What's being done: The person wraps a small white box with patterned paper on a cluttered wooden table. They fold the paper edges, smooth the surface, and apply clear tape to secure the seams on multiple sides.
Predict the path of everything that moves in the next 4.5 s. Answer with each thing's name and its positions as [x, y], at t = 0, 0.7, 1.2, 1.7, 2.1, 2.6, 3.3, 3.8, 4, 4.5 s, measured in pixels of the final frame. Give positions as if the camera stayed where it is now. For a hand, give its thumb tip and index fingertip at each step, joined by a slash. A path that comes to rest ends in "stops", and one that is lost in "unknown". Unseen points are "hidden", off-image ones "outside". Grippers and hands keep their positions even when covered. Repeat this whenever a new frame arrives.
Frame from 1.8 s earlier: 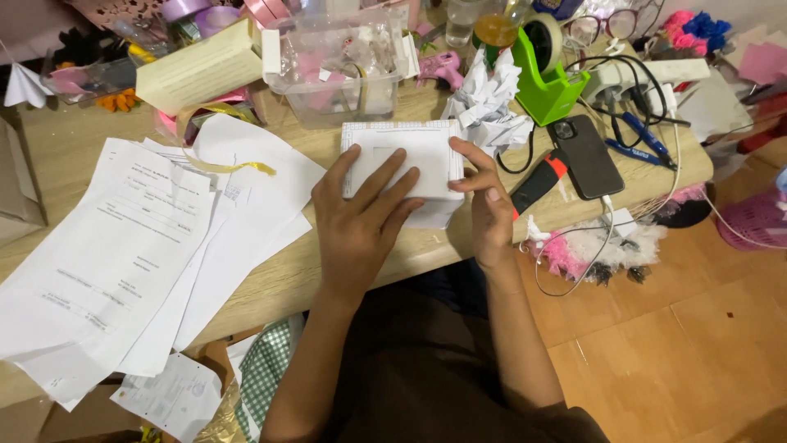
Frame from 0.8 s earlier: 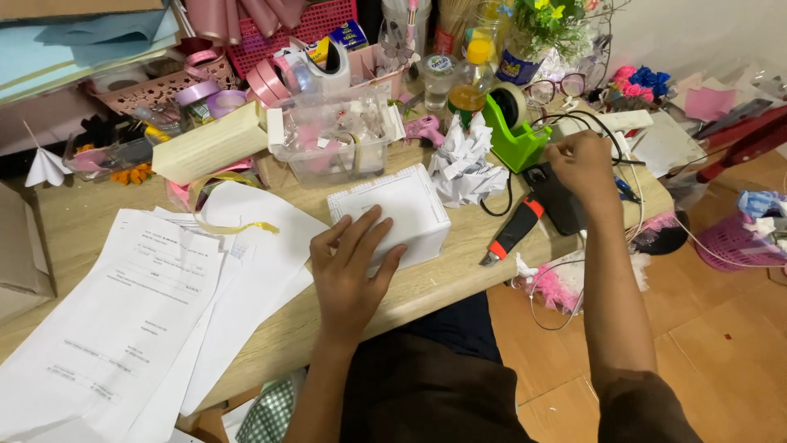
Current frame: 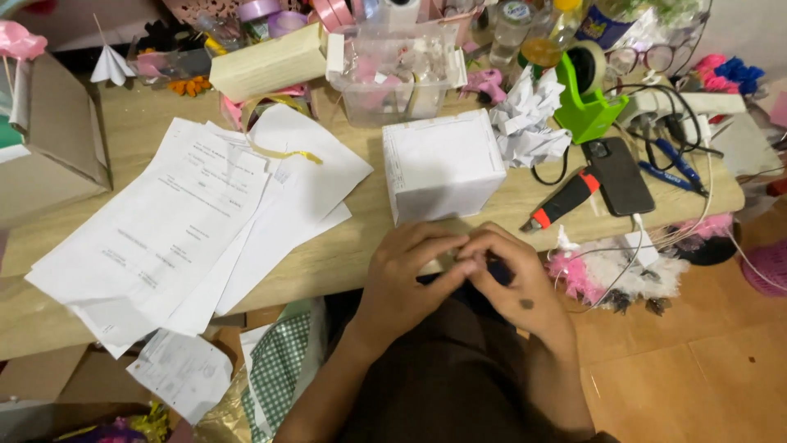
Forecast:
left hand: [472, 263]/[468, 240] [407, 220]/[405, 220] [416, 189]/[420, 191] [414, 189]/[419, 188] [413, 179]/[353, 109] [422, 205]/[380, 150] [422, 185]/[357, 119] [423, 215]/[379, 145] stops
right hand: [461, 260]/[459, 255] [407, 242]/[419, 223] [430, 227]/[455, 224] [431, 230]/[453, 231] [431, 232]/[450, 232] [435, 223]/[457, 227] [483, 224]/[489, 221] [634, 64]/[602, 104] [632, 53]/[615, 64] [621, 119]/[646, 95]

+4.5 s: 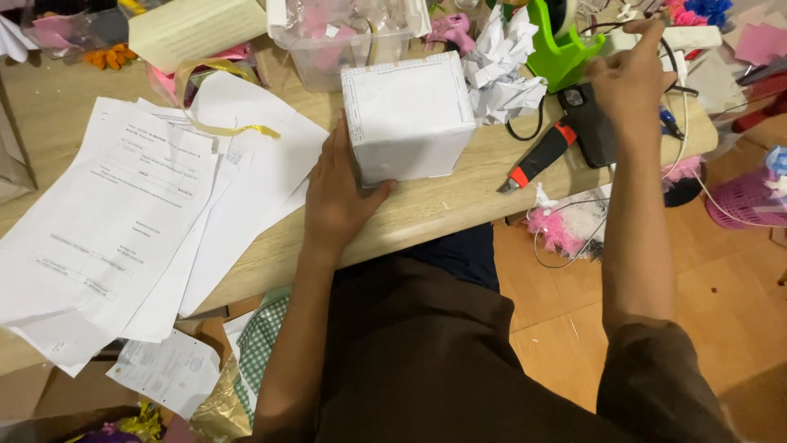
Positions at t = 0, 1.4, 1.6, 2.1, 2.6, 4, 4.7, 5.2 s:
left hand: [393, 186]/[340, 113] [368, 184]/[367, 182] [333, 134]/[369, 151] [316, 129]/[363, 140] [335, 140]/[370, 134] [320, 139]/[359, 104] [390, 172]/[349, 113] [390, 171]/[356, 119]
right hand: [598, 64]/[625, 35] [399, 208]/[401, 184] [395, 189]/[377, 183] [367, 174]/[355, 182] [374, 171]/[365, 181] [376, 171]/[369, 177] [596, 69]/[587, 85] [606, 3]/[579, 46]

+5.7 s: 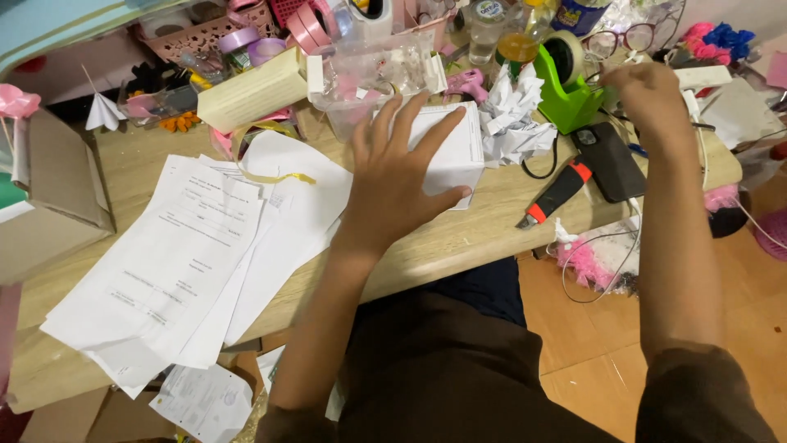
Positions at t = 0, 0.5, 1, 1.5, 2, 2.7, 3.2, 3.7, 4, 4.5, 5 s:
small box wrapped in white printed paper: [430, 154] [456, 161] [458, 196] [458, 196] [456, 191] [458, 189] [458, 190] [456, 193] [454, 197] [457, 190] [457, 190]
left hand: [470, 192]/[460, 111] [481, 187]/[422, 97] [429, 246]/[396, 196] [442, 248]/[436, 247] [425, 213]/[419, 217] [426, 234]/[397, 183] [427, 237]/[365, 165] [446, 238]/[396, 170] [443, 243]/[392, 175] [457, 257]/[440, 224] [430, 240]/[422, 239]
right hand: [613, 79]/[596, 80] [598, 119]/[595, 110] [432, 252]/[427, 241] [434, 254]/[427, 246] [432, 241]/[475, 225] [440, 236]/[471, 240] [617, 84]/[619, 84] [613, 73]/[601, 111] [606, 117]/[607, 136] [467, 253]/[461, 239] [430, 258]/[420, 244]

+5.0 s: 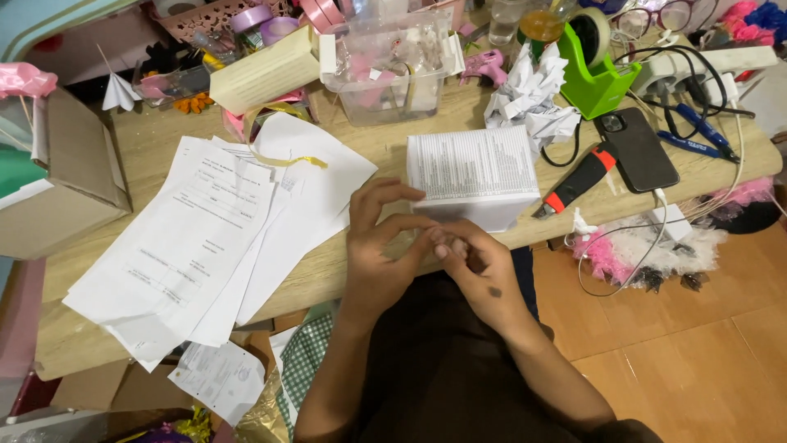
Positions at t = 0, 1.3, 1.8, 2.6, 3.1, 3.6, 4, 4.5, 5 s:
small box wrapped in white printed paper: [472, 178] [472, 178] [473, 173] [490, 167] [487, 163] [487, 160] [478, 165] stops
left hand: [443, 227]/[435, 225] [432, 192]/[393, 163] [440, 215]/[405, 186] [548, 179]/[510, 120] [544, 178]/[512, 119] [542, 206]/[546, 148] [514, 267]/[508, 226] [468, 213]/[476, 199] [484, 180]/[466, 176]
right hand: [443, 245]/[433, 231] [440, 228]/[485, 231] [453, 230]/[483, 230] [628, 30]/[610, 80] [626, 96]/[632, 104] [571, 198]/[560, 199] [490, 244]/[486, 250] [465, 239]/[456, 238] [470, 226]/[512, 211]

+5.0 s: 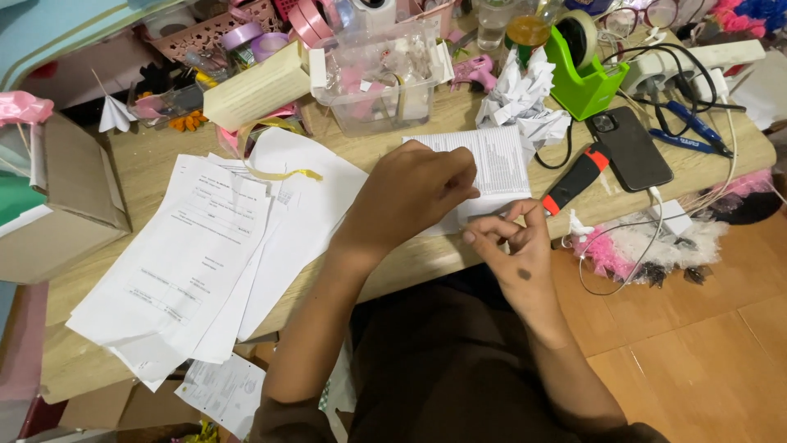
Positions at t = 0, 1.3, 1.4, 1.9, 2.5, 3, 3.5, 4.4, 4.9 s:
left hand: [476, 187]/[458, 184] [470, 177]/[463, 135] [477, 192]/[465, 144] [506, 215]/[493, 145] [605, 215]/[596, 216] [613, 212]/[612, 212] [687, 123]/[700, 73] [463, 251]/[456, 248] [431, 207]/[434, 204]
right hand: [466, 232]/[507, 215] [465, 225]/[510, 223] [463, 222]/[509, 221] [599, 159]/[607, 173] [624, 20]/[592, 76] [626, 85]/[618, 100] [688, 114]/[652, 122] [469, 247]/[468, 236] [470, 224]/[484, 172]

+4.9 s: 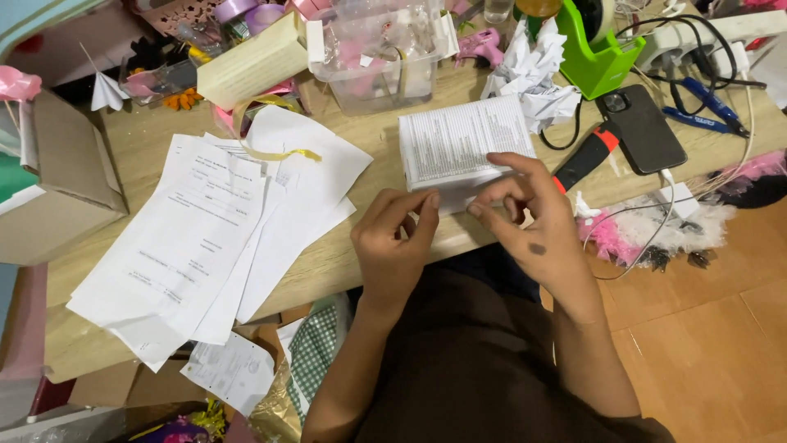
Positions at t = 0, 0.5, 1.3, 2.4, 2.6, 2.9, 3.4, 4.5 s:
left hand: [433, 193]/[436, 189] [435, 189]/[437, 193] [434, 182]/[432, 182] [434, 184]/[426, 193] [434, 185]/[410, 183] [458, 178]/[425, 142] [428, 188]/[440, 167] [473, 188]/[469, 167]
right hand: [472, 210]/[489, 156] [472, 203]/[471, 187] [470, 179]/[479, 187] [469, 176]/[466, 159] [473, 177]/[467, 161] [468, 178]/[466, 162] [453, 187]/[467, 159] [647, 64]/[653, 67]

